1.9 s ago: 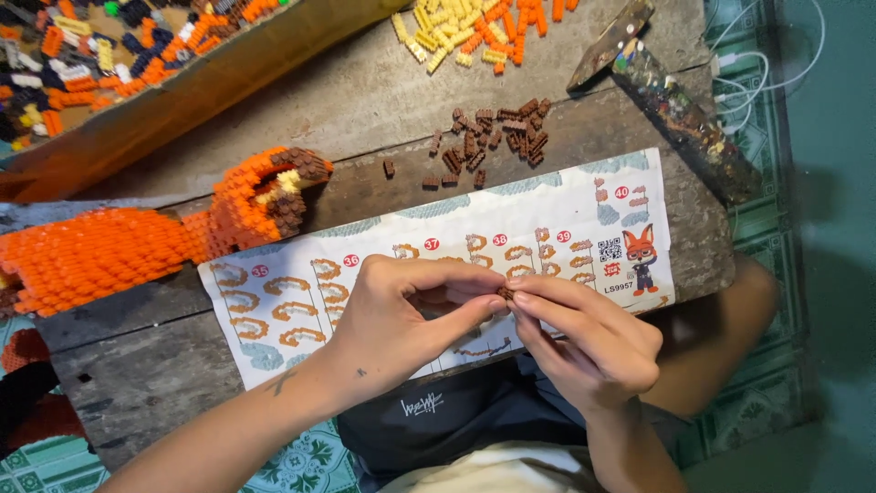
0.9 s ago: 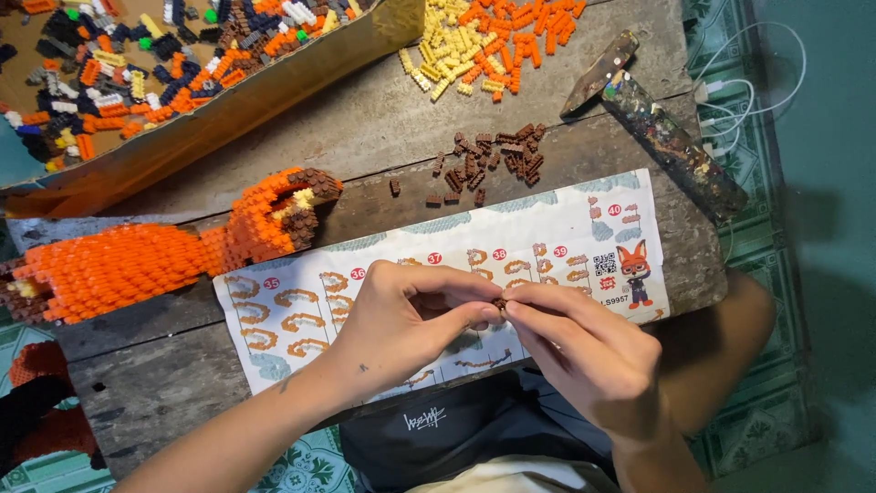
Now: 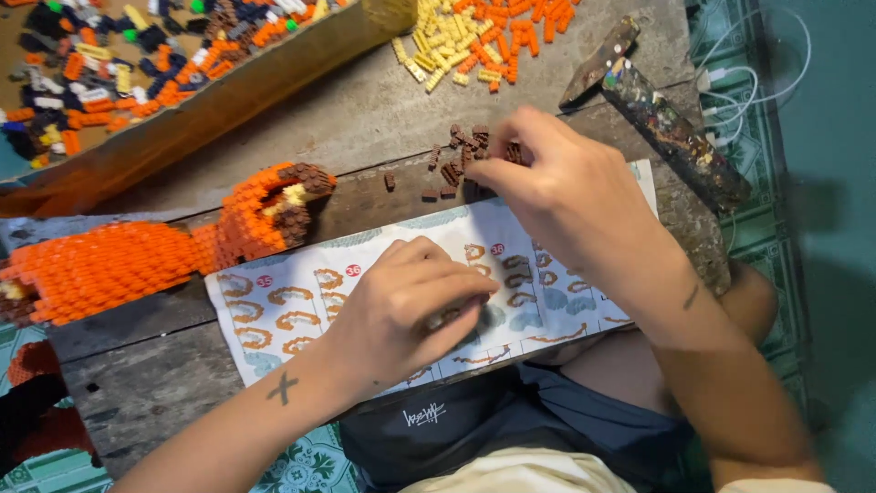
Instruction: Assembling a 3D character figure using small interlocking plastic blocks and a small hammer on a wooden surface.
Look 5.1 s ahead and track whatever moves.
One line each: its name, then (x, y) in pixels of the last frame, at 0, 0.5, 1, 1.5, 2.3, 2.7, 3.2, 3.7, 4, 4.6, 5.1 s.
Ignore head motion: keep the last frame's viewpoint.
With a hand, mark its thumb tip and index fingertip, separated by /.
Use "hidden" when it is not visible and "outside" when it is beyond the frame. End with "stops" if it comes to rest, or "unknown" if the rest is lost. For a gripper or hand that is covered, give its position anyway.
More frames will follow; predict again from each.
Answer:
left hand: (484, 307)/(493, 288) (482, 293)/(484, 280) (482, 294)/(486, 286) (498, 296)/(484, 286) (493, 295)/(484, 284) (495, 297)/(479, 290) (494, 301)/(485, 293) (493, 302)/(477, 302) (496, 301)/(484, 301) (496, 310)/(496, 291) (488, 296)/(498, 290)
right hand: (497, 171)/(480, 170) (536, 206)/(532, 188) (602, 286)/(603, 267) (546, 295)/(543, 282) (511, 297)/(500, 280) (510, 293)/(502, 284) (508, 310)/(499, 288) (484, 156)/(494, 159) (563, 251)/(565, 234) (575, 332)/(563, 315) (528, 318)/(530, 307)

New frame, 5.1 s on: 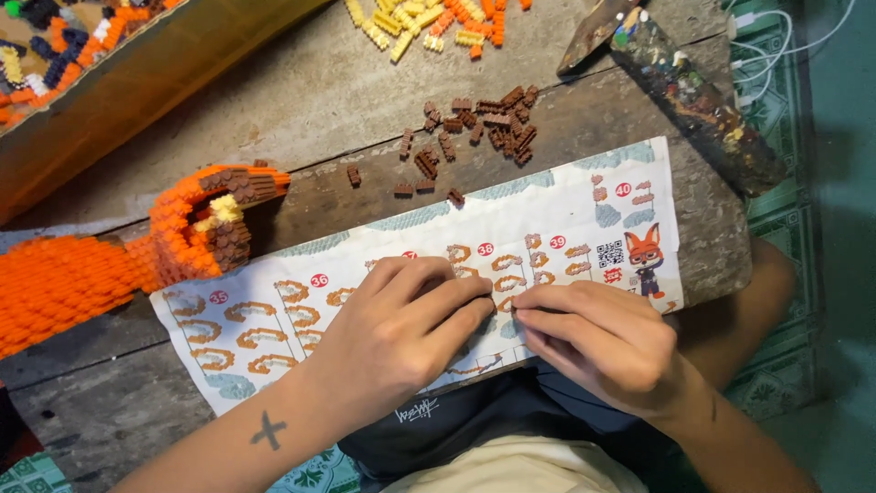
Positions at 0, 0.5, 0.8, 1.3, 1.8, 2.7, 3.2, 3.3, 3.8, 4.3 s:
brown block assembly: (492, 305) (491, 304) (490, 304) (487, 305) (489, 294) (500, 296) stops
left hand: (474, 308)/(486, 299) (473, 308)/(488, 295) (477, 310)/(486, 299) (477, 317)/(471, 313) (483, 316)/(483, 307) (487, 320)/(493, 303) (488, 317)/(493, 303) (487, 317)/(493, 301) (482, 315)/(490, 304) (479, 313)/(485, 299)
right hand: (521, 328)/(524, 316) (505, 328)/(507, 315) (503, 330)/(501, 313) (543, 150)/(526, 131) (549, 153)/(533, 130) (533, 309)/(523, 286) (522, 313)/(516, 296) (520, 312)/(513, 295) (556, 272)/(537, 252) (563, 189)/(556, 176)

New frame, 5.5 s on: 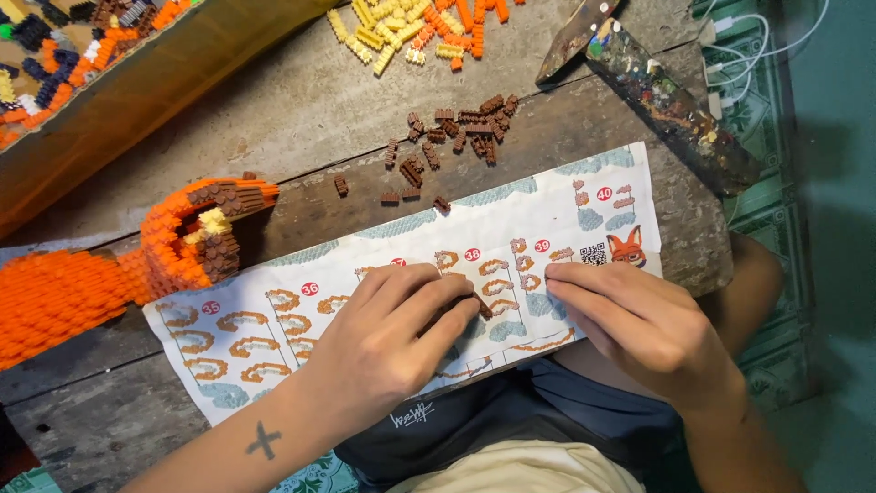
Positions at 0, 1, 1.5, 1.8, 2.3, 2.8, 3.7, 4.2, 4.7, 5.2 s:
brown block assembly: (483, 308) (486, 307) (498, 306) (496, 299) (494, 303) (502, 305) (493, 307) stops
left hand: (460, 313)/(470, 300) (460, 312)/(469, 309) (485, 336)/(488, 316) (491, 338)/(488, 311) (495, 339)/(474, 324) (476, 330)/(480, 310) (472, 322)/(475, 309) (465, 320)/(474, 308) (465, 320)/(467, 312) (475, 339)/(469, 319)
right hand: (565, 310)/(553, 287) (560, 308)/(551, 289) (553, 302)/(555, 291) (558, 301)/(554, 287) (564, 305)/(556, 288) (562, 302)/(560, 281) (510, 302)/(509, 297) (510, 302)/(511, 295) (507, 301)/(514, 303) (503, 305)/(510, 305)

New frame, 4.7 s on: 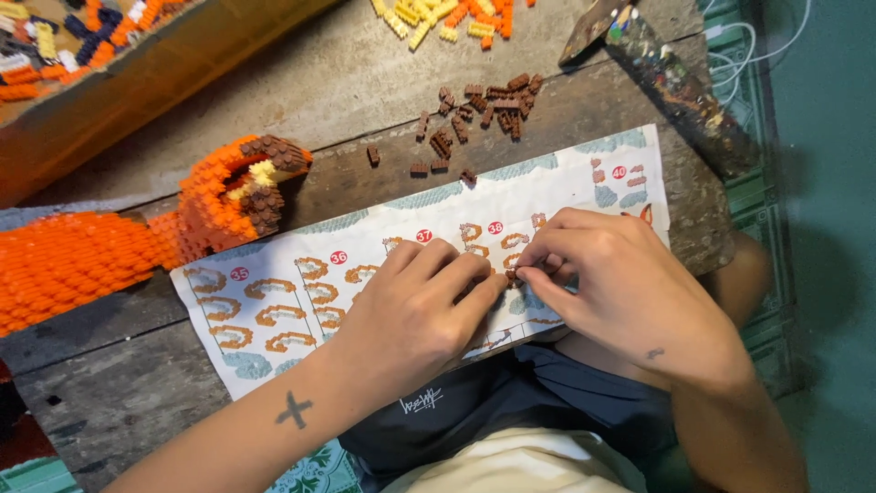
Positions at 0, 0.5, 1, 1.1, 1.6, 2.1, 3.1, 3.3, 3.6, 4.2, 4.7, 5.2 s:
left hand: (491, 285)/(492, 278) (500, 304)/(493, 286) (495, 313)/(493, 290) (499, 313)/(493, 294) (513, 311)/(507, 291) (517, 314)/(518, 284) (510, 308)/(505, 278) (508, 304)/(508, 277) (512, 302)/(512, 276) (519, 309)/(502, 278) stops
right hand: (526, 273)/(533, 274) (522, 276)/(528, 277) (524, 191)/(524, 175) (509, 158)/(518, 120) (580, 188)/(570, 172) (588, 235)/(586, 218) (579, 187)/(571, 175) (612, 250)/(601, 241) (595, 257)/(593, 245) (529, 274)/(530, 274) stops

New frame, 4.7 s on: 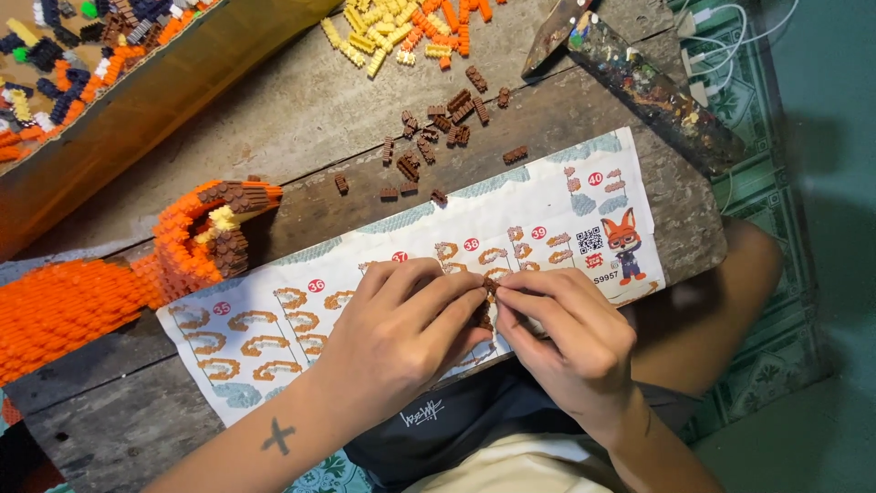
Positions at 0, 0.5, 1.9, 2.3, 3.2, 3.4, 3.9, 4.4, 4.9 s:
brown block assembly: (490, 288) (489, 288) (486, 300) (485, 302) (487, 311) (487, 310) (485, 307) (480, 304) (489, 305)
left hand: (492, 326)/(479, 293) (492, 329)/(481, 291) (491, 329)/(477, 296) (490, 329)/(473, 302) (475, 308)/(473, 291) (467, 302)/(474, 290) (468, 302)/(471, 294) (490, 322)/(459, 308) (494, 323)/(483, 290)
right hand: (504, 292)/(505, 293) (502, 293)/(502, 294) (504, 288)/(502, 290) (503, 293)/(500, 291) (501, 295)/(498, 288) (499, 296)/(497, 287) (493, 299)/(492, 286) (473, 220)/(471, 194) (569, 299)/(559, 287)

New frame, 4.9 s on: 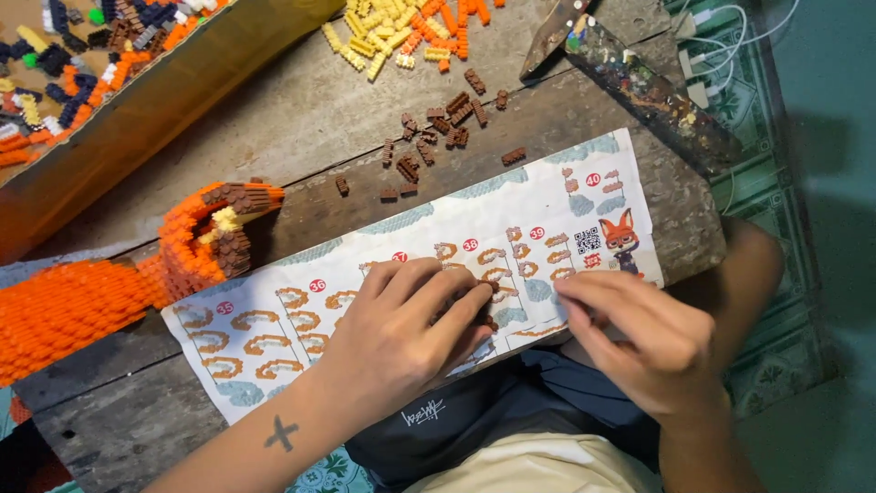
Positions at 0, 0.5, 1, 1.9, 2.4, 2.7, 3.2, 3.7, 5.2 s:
right hand: (570, 298)/(560, 286) (550, 306)/(546, 290) (545, 315)/(538, 302) (513, 316)/(508, 305) (511, 319)/(506, 304) (508, 310)/(506, 301) (505, 311)/(508, 300) (481, 16)/(498, 23) (519, 312)/(515, 302)

